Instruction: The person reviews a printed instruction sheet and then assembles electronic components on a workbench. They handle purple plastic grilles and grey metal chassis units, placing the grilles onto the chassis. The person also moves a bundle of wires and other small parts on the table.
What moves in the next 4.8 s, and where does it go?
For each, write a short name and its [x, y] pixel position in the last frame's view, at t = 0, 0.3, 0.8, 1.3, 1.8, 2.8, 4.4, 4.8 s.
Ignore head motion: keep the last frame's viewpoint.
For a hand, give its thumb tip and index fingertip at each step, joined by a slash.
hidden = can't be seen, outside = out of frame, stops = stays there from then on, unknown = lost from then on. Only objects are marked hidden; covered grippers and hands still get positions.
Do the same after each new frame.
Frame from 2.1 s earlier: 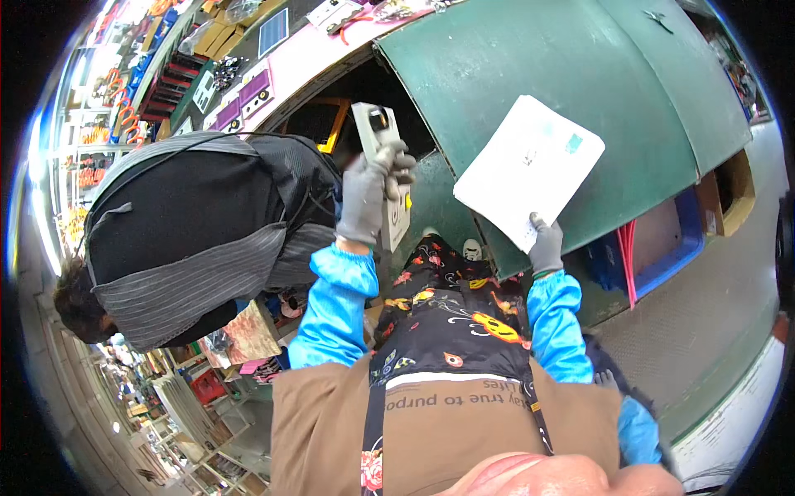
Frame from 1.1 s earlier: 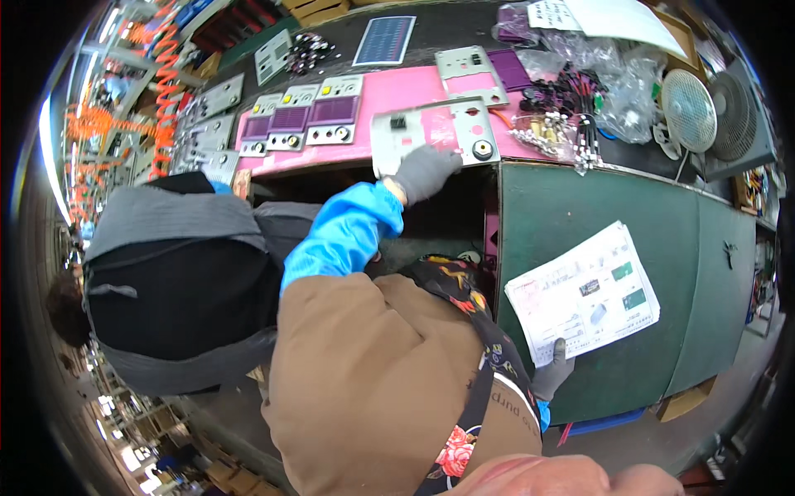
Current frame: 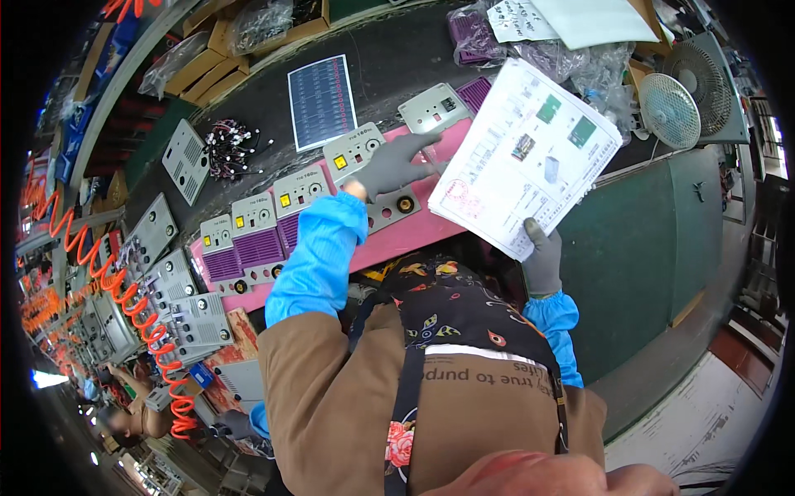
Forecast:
printed instruction booklet: [525, 156] [468, 135] [388, 197] [353, 197] [342, 205] [360, 210] [362, 226] [362, 214]
left hand: [431, 171]/[435, 147] [424, 167]/[426, 150] [359, 228]/[355, 209] [287, 196]/[269, 181] [377, 190]/[345, 179] [358, 276]/[359, 281] [387, 277]/[376, 254] [348, 232]/[349, 219]
right hand: [530, 221]/[524, 210] [498, 204]/[489, 186] [450, 136]/[438, 138] [407, 188]/[402, 184] [409, 193]/[404, 173] [386, 147]/[372, 134] [400, 157]/[394, 132] [400, 162]/[393, 149]

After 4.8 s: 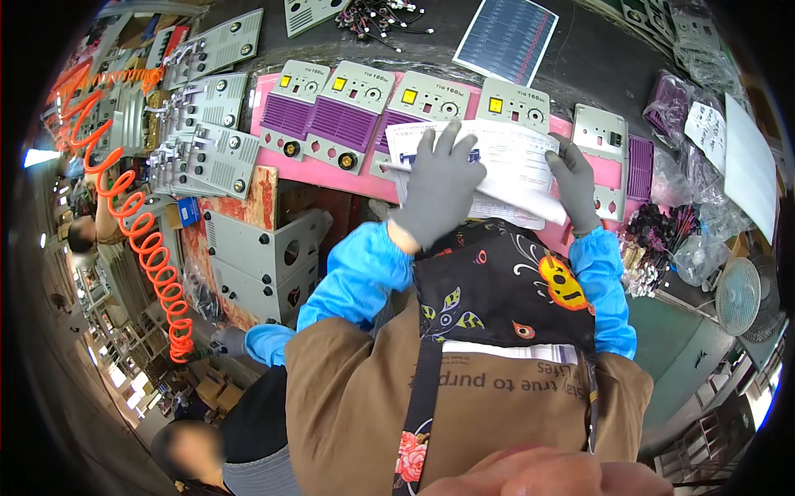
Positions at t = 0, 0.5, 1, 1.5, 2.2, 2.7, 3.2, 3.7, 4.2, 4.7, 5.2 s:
printed instruction booklet: [484, 171] [488, 174] [493, 176] [502, 187] [476, 192] [476, 205] [478, 204] stops
left hand: [464, 181]/[475, 170] [474, 177]/[487, 160] [477, 175]/[490, 153] [481, 185]/[492, 173] [481, 250]/[487, 239] [486, 265]/[493, 251] [489, 260]/[495, 247] [489, 256]/[495, 244] [488, 258]/[496, 243] [490, 252]/[497, 237] [487, 251]/[496, 238]
right hand: [550, 154]/[550, 135] [556, 155]/[546, 143] [556, 151]/[544, 148] [558, 164]/[545, 171] [557, 138]/[554, 144] [558, 136]/[558, 144] [564, 137]/[561, 147] [567, 139]/[563, 148] [577, 136]/[577, 135] [554, 248]/[549, 227] [546, 259]/[537, 230]

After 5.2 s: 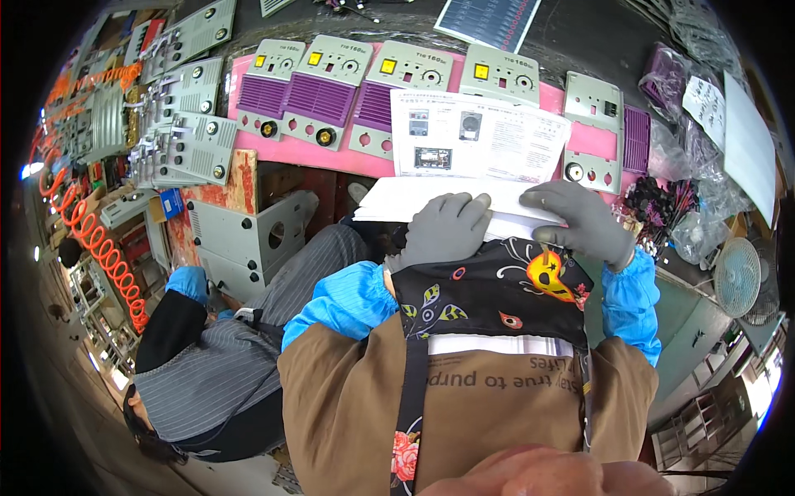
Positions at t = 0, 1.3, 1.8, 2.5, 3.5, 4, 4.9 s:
printed instruction booklet: [470, 170] [483, 160] [466, 173] [470, 175] [477, 167] stops
left hand: [476, 225]/[485, 210] [477, 202]/[482, 191] [479, 234]/[482, 220] [482, 238]/[482, 224] [477, 213]/[478, 196] [478, 214]/[482, 198] [477, 225]/[489, 211]
right hand: [540, 233]/[530, 201] [538, 184]/[536, 177] [541, 124]/[543, 123] [545, 225]/[531, 199] [537, 193]/[546, 190] [544, 177]/[536, 186] [555, 155]/[549, 164]

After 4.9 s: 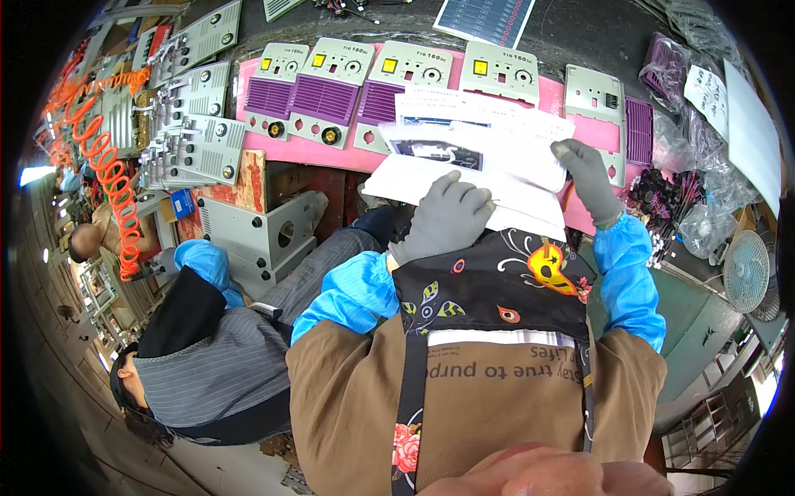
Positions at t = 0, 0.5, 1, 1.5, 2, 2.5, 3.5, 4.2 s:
left hand: [479, 218]/[491, 203] [480, 238]/[491, 222] [479, 237]/[489, 218] [482, 233]/[494, 214] [480, 242]/[493, 219] [483, 237]/[495, 214] stops
right hand: [556, 148]/[551, 157] [558, 111]/[554, 118] [522, 206]/[517, 167] [530, 150]/[527, 141] [532, 118]/[533, 100] [528, 130]/[529, 97] [523, 142]/[528, 130] [526, 146]/[535, 137]

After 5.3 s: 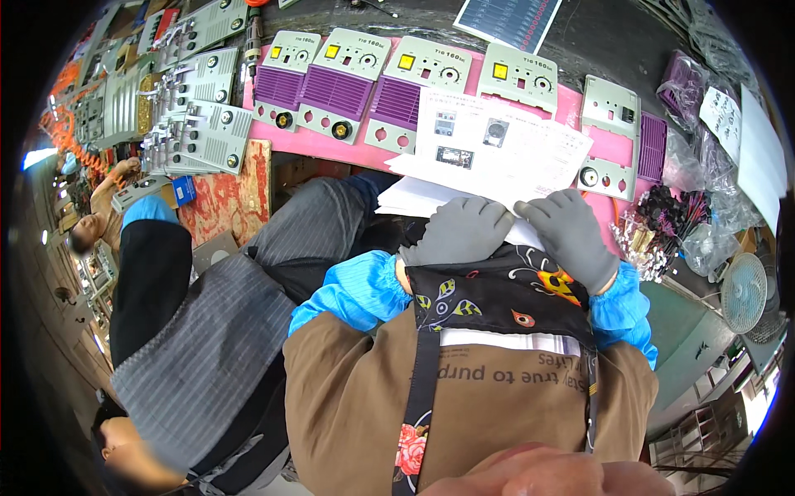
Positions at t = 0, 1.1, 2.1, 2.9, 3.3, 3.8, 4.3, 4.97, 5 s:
printed instruction booklet: [487, 164] [491, 163] [491, 164] [492, 164] [493, 164] [494, 161] [497, 159] [521, 146] [523, 149]
left hand: [496, 238]/[507, 216] [498, 233]/[507, 216] [497, 235]/[506, 216] [497, 234]/[506, 215] [498, 234]/[506, 216] [500, 230]/[508, 214] [491, 225]/[502, 207] [459, 177]/[481, 163] [461, 178]/[485, 165]
right hand: [542, 226]/[521, 207] [545, 229]/[530, 209] [547, 229]/[530, 210] [546, 229]/[529, 209] [547, 230]/[530, 209] [547, 225]/[533, 203] [553, 191]/[541, 174] [521, 192]/[528, 184] [520, 193]/[528, 185]

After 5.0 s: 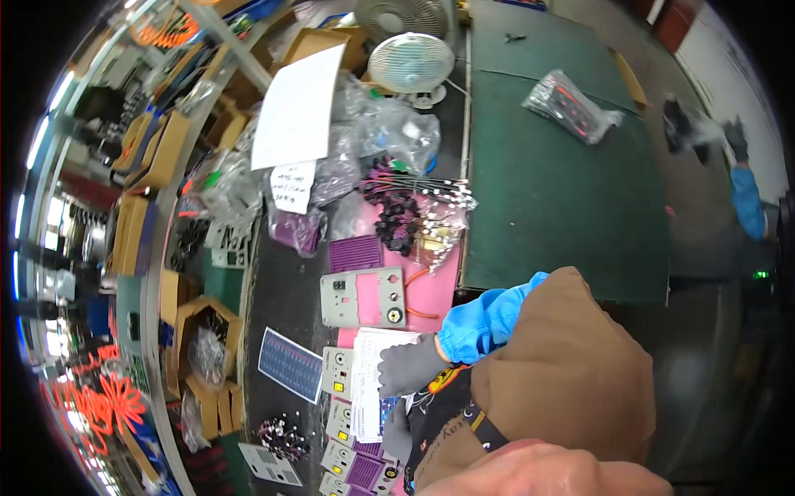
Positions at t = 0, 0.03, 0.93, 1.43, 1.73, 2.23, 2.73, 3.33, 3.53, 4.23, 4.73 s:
printed instruction booklet: [376, 384] [377, 384] [374, 377] [375, 388] [378, 390] [380, 392] [383, 389] [383, 388] [388, 395] [390, 400] [390, 406]
left hand: [410, 415]/[401, 399] [409, 416]/[400, 399] [401, 409]/[391, 393] [396, 404]/[374, 392] [392, 406]/[372, 393] [393, 405]/[373, 394] [403, 407]/[384, 396] [397, 405]/[383, 402] [418, 421]/[404, 417] [425, 436]/[410, 435] [434, 438]/[421, 436]
right hand: [400, 391]/[395, 385] [401, 391]/[396, 385] [406, 369]/[391, 367] [407, 348]/[385, 357] [398, 344]/[379, 356] [398, 341]/[379, 354] [411, 334]/[393, 344] [407, 335]/[389, 342] [428, 337]/[409, 345] [405, 317]/[389, 331] [391, 304]/[367, 313]

